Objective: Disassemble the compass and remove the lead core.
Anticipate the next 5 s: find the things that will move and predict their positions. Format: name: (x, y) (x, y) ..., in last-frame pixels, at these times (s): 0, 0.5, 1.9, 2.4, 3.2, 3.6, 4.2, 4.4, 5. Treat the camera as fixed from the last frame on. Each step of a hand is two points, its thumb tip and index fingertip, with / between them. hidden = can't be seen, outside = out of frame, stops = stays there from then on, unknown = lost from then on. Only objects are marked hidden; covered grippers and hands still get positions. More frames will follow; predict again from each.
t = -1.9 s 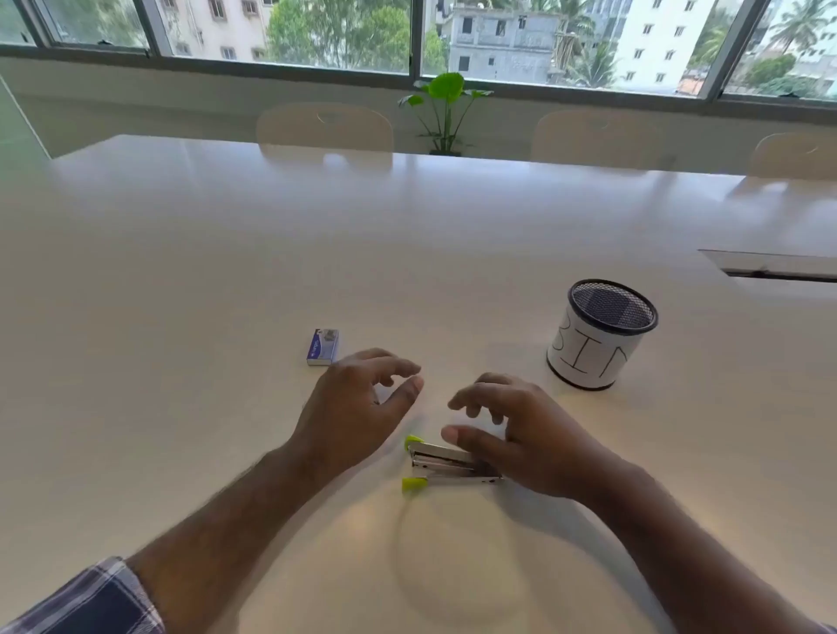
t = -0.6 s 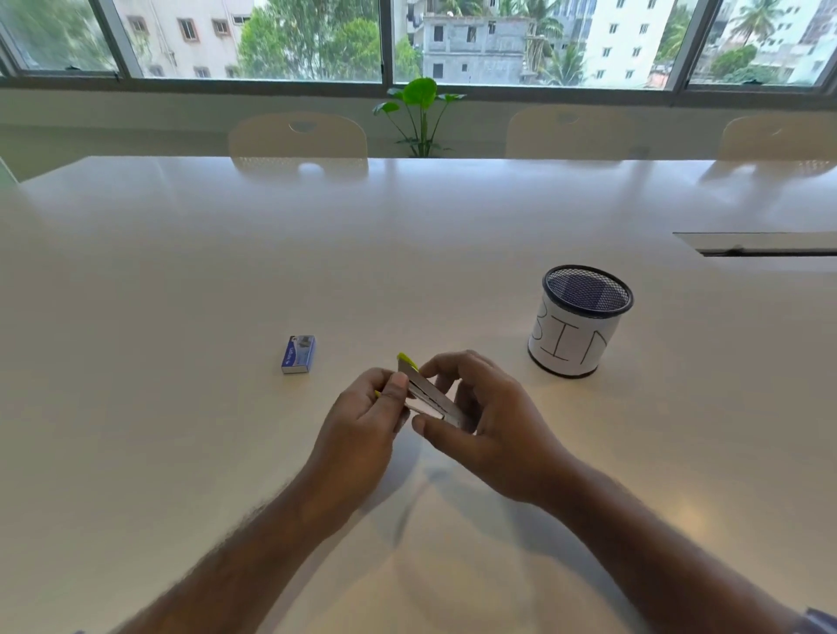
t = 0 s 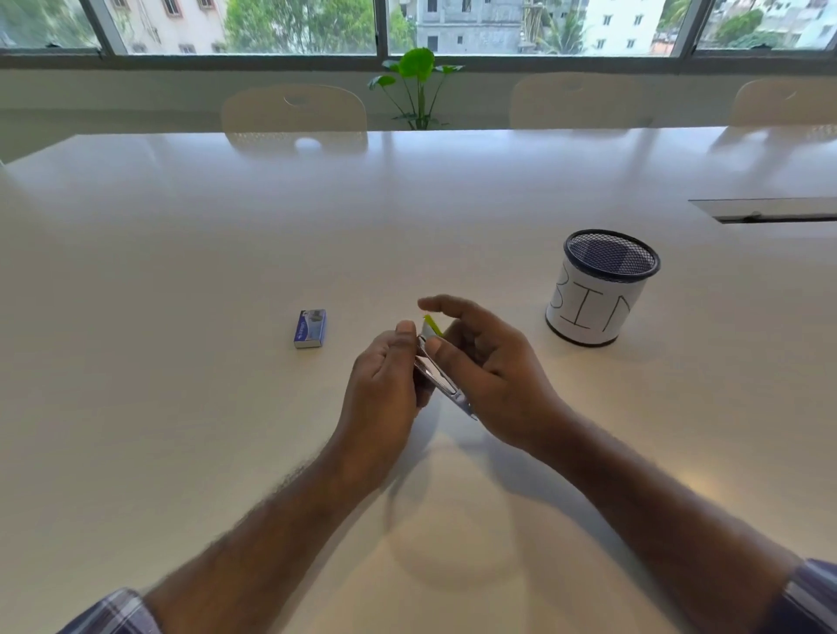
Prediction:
silver stapler with yellow-green tips: (442, 374) (428, 368) (442, 373) (445, 357) stops
left hand: (405, 320)/(432, 359) (397, 328)/(422, 367) (388, 320)/(436, 356) (419, 306)/(440, 364) (433, 337)/(445, 383) (429, 329)/(439, 384) (431, 335)/(425, 384) (430, 333)/(424, 379) (428, 335)/(419, 375)
right hand: (430, 339)/(420, 304) (425, 337)/(423, 313) (445, 324)/(435, 295) (421, 360)/(404, 326) (447, 342)/(459, 375) (448, 340)/(449, 374) (448, 342)/(442, 371) stops

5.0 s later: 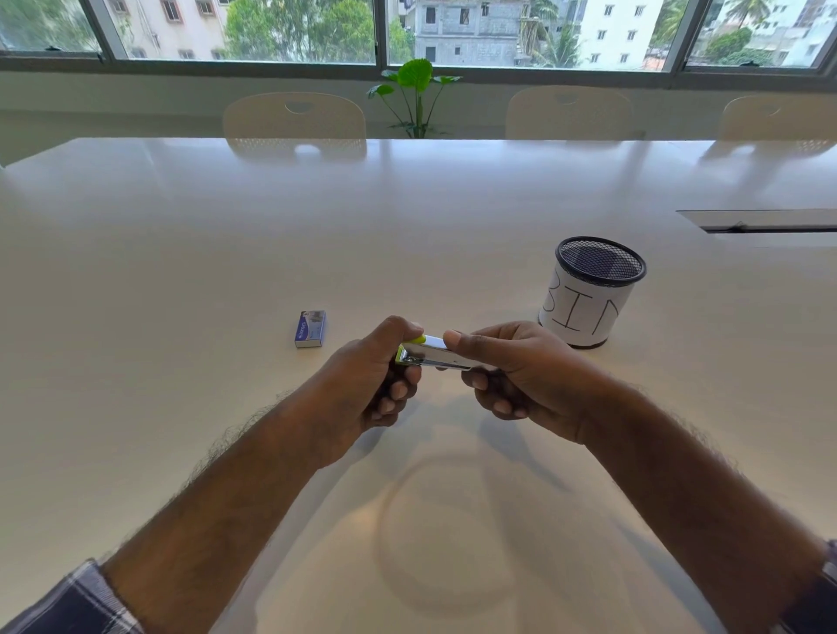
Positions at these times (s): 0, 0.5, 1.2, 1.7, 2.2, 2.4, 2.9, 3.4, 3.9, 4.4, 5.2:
silver stapler with yellow-green tips: (438, 354) (453, 346) (448, 346) (441, 342) (429, 348) (423, 358) (420, 354) (416, 352) (415, 354) (410, 357) (424, 378)
left hand: (425, 335)/(416, 373) (431, 375)/(429, 330) (429, 368)/(426, 331) (412, 317)/(420, 343) (404, 304)/(436, 342) (409, 319)/(419, 344) (376, 305)/(439, 345) (374, 311)/(427, 338) (377, 315)/(418, 333) (372, 314)/(417, 335) (361, 327)/(393, 357)
right hand: (446, 337)/(438, 367) (452, 358)/(449, 341) (451, 354)/(447, 340) (453, 355)/(444, 333) (445, 347)/(434, 340) (433, 359)/(423, 350) (432, 366)/(404, 307) (407, 349)/(391, 314) (404, 347)/(396, 317) (403, 346)/(397, 317) (451, 308)/(448, 290)

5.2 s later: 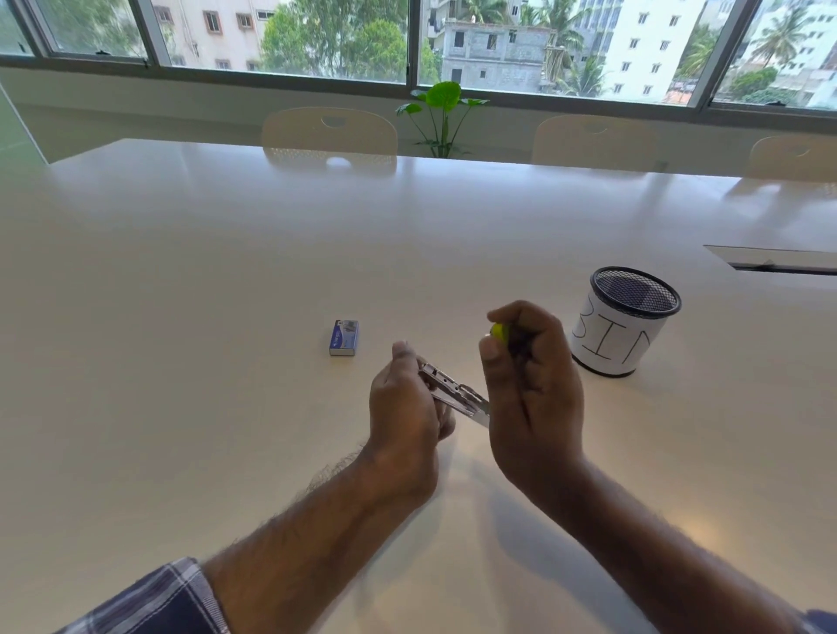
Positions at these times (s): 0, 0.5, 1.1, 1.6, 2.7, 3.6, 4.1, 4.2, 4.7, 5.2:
silver stapler with yellow-green tips: (462, 395) (491, 383) (462, 382) (482, 392) (515, 412) (488, 393) (490, 381) (490, 383) (499, 384) (517, 386)
left hand: (398, 340)/(428, 372) (398, 336)/(424, 358) (428, 337)/(454, 369) (434, 338)/(460, 371) (416, 332)/(443, 365) (488, 394)/(462, 362) (439, 358)/(466, 360) (442, 358)/(471, 358) (449, 356)/(472, 350) (466, 363)/(485, 361)
right hand: (499, 330)/(497, 312) (553, 352)/(541, 333) (471, 364)/(486, 394) (473, 375)/(477, 407) (518, 386)/(512, 393) (502, 402)/(490, 404) (499, 393)/(490, 383) (505, 396)/(496, 379) (501, 401)/(494, 369) (496, 385)/(508, 379)

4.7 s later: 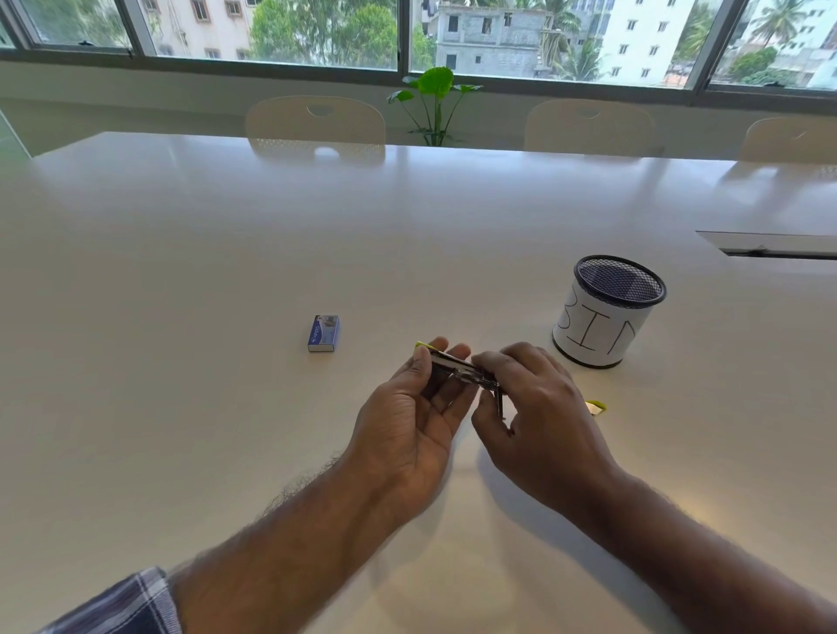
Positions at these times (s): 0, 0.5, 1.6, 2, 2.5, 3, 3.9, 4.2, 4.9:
silver stapler with yellow-green tips: (479, 378) (497, 380) (492, 380) (506, 368) (509, 370) (513, 384) (527, 393) (527, 385) (523, 387)
left hand: (427, 351)/(451, 344) (444, 357)/(464, 355) (420, 361)/(435, 347) (454, 355)/(461, 342) (445, 355)/(470, 352) (470, 389)/(464, 377) (469, 412)/(478, 390) (480, 401)/(483, 373) (476, 383)/(483, 370)
right hand: (480, 395)/(474, 363) (474, 379)/(488, 373) (490, 402)/(488, 374) (520, 402)/(513, 356) (509, 412)/(517, 354) (525, 421)/(511, 361) (540, 391)/(529, 350) (531, 389)/(523, 352) (531, 401)/(529, 395)

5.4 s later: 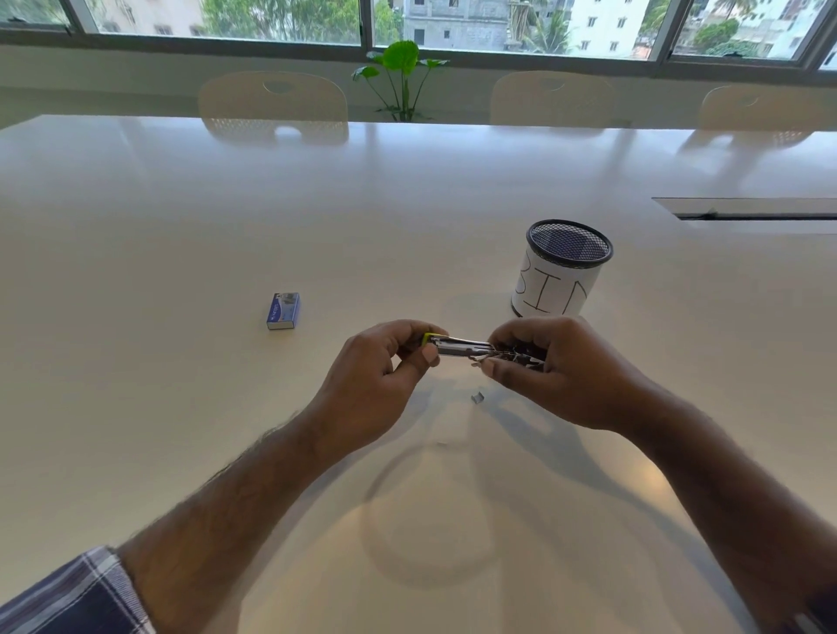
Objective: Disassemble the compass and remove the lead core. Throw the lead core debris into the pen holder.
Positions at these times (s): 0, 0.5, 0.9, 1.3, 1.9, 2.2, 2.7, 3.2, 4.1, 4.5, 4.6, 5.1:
silver stapler with yellow-green tips: (481, 350) (463, 343) (446, 347) (447, 353) (456, 353) stops
left hand: (429, 343)/(445, 333) (394, 324)/(401, 332) (381, 328)/(381, 345) (381, 326)/(384, 331) (365, 335)/(359, 301) stops
right hand: (485, 361)/(490, 365) (485, 351)/(474, 341) (485, 342)/(457, 342) (494, 341)/(481, 331) (463, 397)/(487, 402) (508, 325)/(519, 336) (570, 229)/(575, 230) (500, 336)/(493, 336) (477, 395)/(477, 406) (487, 396)/(494, 408) (482, 393)/(483, 411) (459, 450)/(435, 450)

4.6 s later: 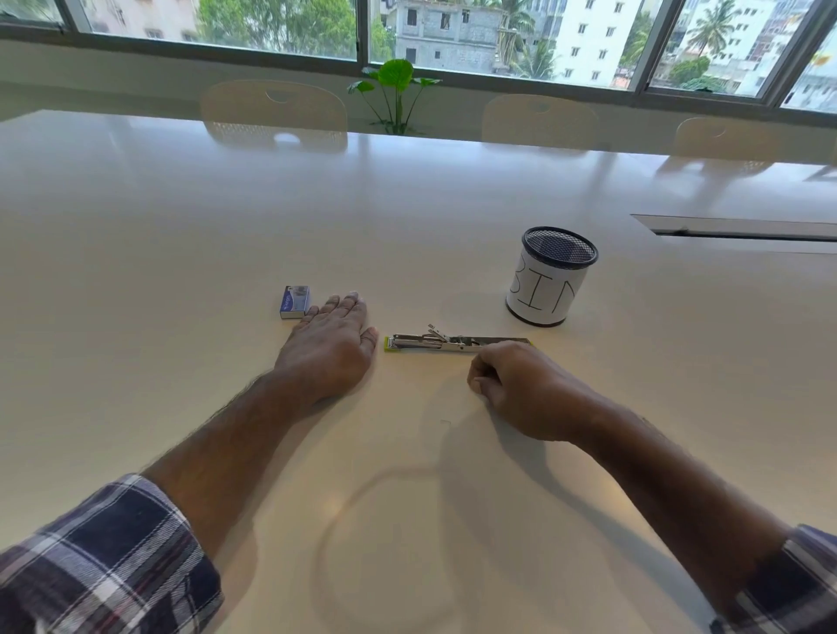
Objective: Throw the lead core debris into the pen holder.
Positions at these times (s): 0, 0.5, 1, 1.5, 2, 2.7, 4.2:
right hand: (481, 378)/(482, 394) (463, 423)/(441, 425) (479, 454)/(468, 465) (491, 409)/(488, 422) (493, 379)/(482, 376) (481, 390)/(480, 393) (469, 384)/(474, 390)

